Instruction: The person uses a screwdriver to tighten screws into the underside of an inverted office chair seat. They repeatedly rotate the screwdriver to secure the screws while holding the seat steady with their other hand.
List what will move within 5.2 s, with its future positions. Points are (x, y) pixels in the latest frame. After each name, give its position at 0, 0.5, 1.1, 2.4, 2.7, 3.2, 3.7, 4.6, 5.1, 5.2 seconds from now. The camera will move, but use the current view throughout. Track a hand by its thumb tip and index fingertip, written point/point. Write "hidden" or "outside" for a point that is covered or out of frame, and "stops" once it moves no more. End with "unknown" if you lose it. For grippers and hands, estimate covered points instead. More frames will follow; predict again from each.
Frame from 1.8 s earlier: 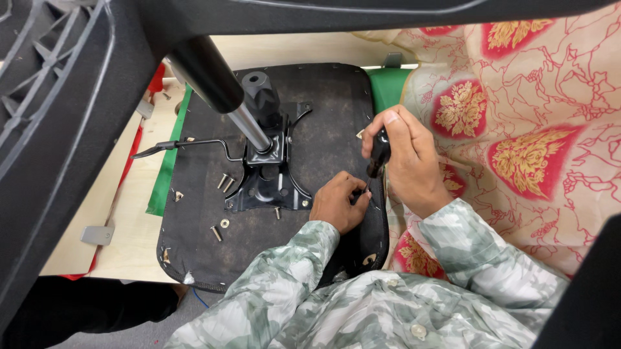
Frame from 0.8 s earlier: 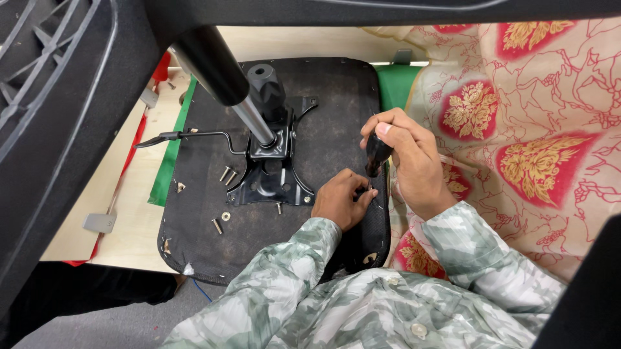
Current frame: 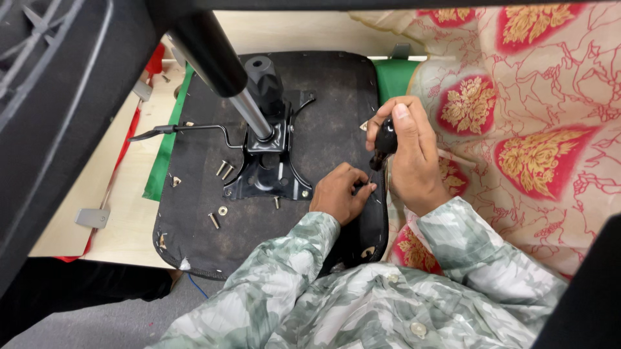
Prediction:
black-handled screwdriver: (382, 148) (371, 147) (369, 152) (374, 158) (373, 154) (378, 144) (367, 150) (371, 153) stops
right hand: (403, 106)/(381, 116) (376, 119)/(359, 128) (373, 119)/(365, 131) (374, 118)/(360, 140) (380, 128)/(373, 118) (382, 106)/(372, 113) (373, 108)/(357, 140) (375, 126)/(362, 132) (361, 139)/(366, 128) (363, 134)/(370, 126)

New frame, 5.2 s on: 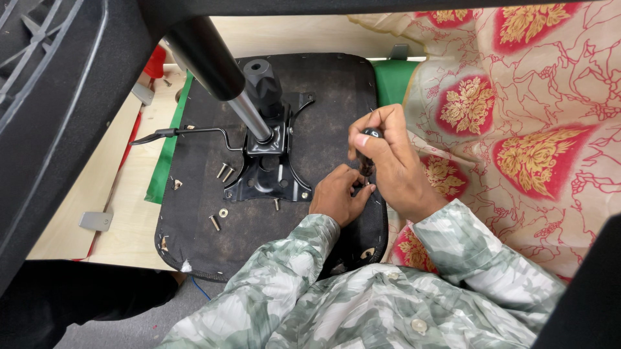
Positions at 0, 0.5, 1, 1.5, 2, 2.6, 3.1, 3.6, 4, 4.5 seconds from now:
right hand: (361, 136)/(368, 127) (379, 122)/(365, 119) (361, 135)/(349, 149) (365, 139)/(357, 137) (368, 128)/(348, 133) (362, 125)/(356, 153) (357, 136)/(362, 125) (358, 132)/(352, 134) (363, 132)/(354, 147) (360, 138)/(363, 132)

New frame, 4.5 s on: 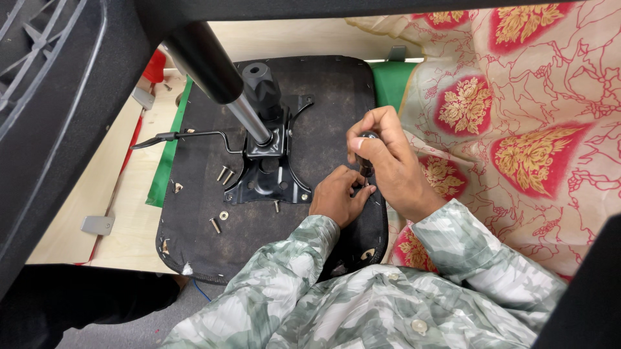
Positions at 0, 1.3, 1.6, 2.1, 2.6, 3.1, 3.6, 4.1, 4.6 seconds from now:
black-handled screwdriver: (366, 161) (371, 155) (370, 158) (369, 156) (376, 155) (371, 152) (378, 147) stops
right hand: (360, 140)/(363, 134) (388, 126)/(363, 132) (378, 139)/(364, 141) (359, 138)/(367, 127) (392, 134)/(367, 137) (373, 115)/(370, 121) (379, 123)/(380, 116) (392, 113)/(369, 111) (381, 129)/(369, 121)

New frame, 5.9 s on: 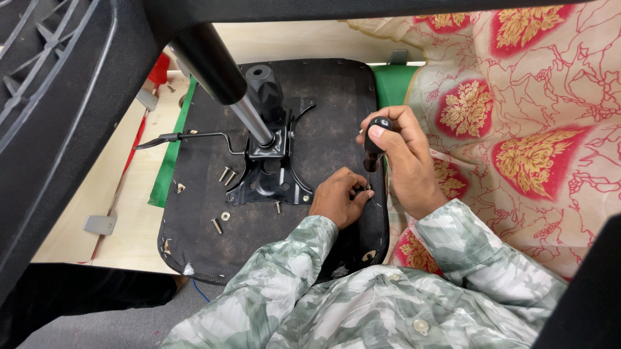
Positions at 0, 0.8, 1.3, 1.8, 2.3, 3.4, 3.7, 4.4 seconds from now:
black-handled screwdriver: (374, 150) (384, 146) (382, 144) (379, 146) (380, 141) (381, 126) (386, 127) (393, 123)
small silver screw: (370, 189) (369, 189) (369, 187) (367, 186) (366, 177) (373, 170) stops
left hand: (372, 195)/(365, 187) (373, 194)/(364, 186) (374, 191)/(363, 184) (372, 190)/(361, 183) (372, 182)/(361, 177) (371, 177)/(371, 167) stops
right hand: (379, 130)/(373, 123) (407, 105)/(378, 117) (405, 105)/(376, 123) (401, 108)/(372, 127) (389, 104)/(377, 118) (395, 90)/(375, 101) (397, 90)/(389, 98) (411, 98)/(392, 95)

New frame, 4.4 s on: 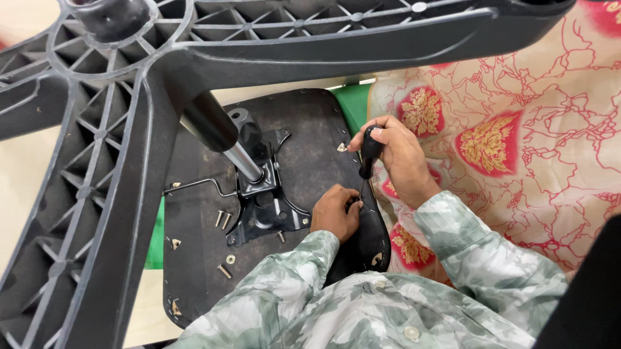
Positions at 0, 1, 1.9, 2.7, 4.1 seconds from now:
black-handled screwdriver: (370, 155) (364, 163) (362, 179) (357, 185) (359, 191)
small silver screw: (360, 199) (359, 202) (361, 214) stops
left hand: (360, 203)/(356, 196) (361, 205)/(355, 200) (361, 218)/(358, 209) (365, 223)/(357, 215) (362, 223)/(360, 210)
right hand: (382, 132)/(364, 130) (370, 141)/(360, 141) (362, 152)/(360, 151) (366, 154)/(348, 158) (354, 167)/(352, 163)

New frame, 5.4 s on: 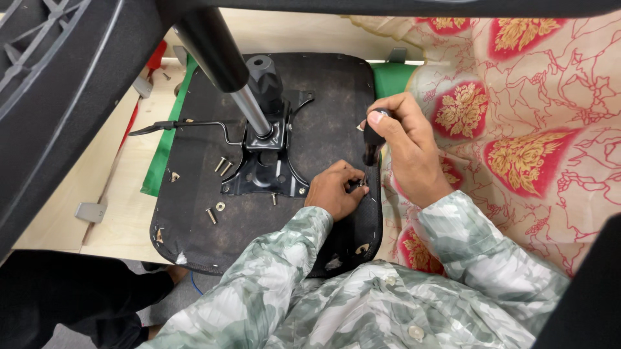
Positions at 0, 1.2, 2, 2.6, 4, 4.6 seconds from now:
right hand: (378, 116)/(374, 114) (386, 111)/(368, 112) (376, 118)/(371, 116) (398, 112)/(372, 115) (401, 97)/(380, 106) (380, 113)/(364, 110)

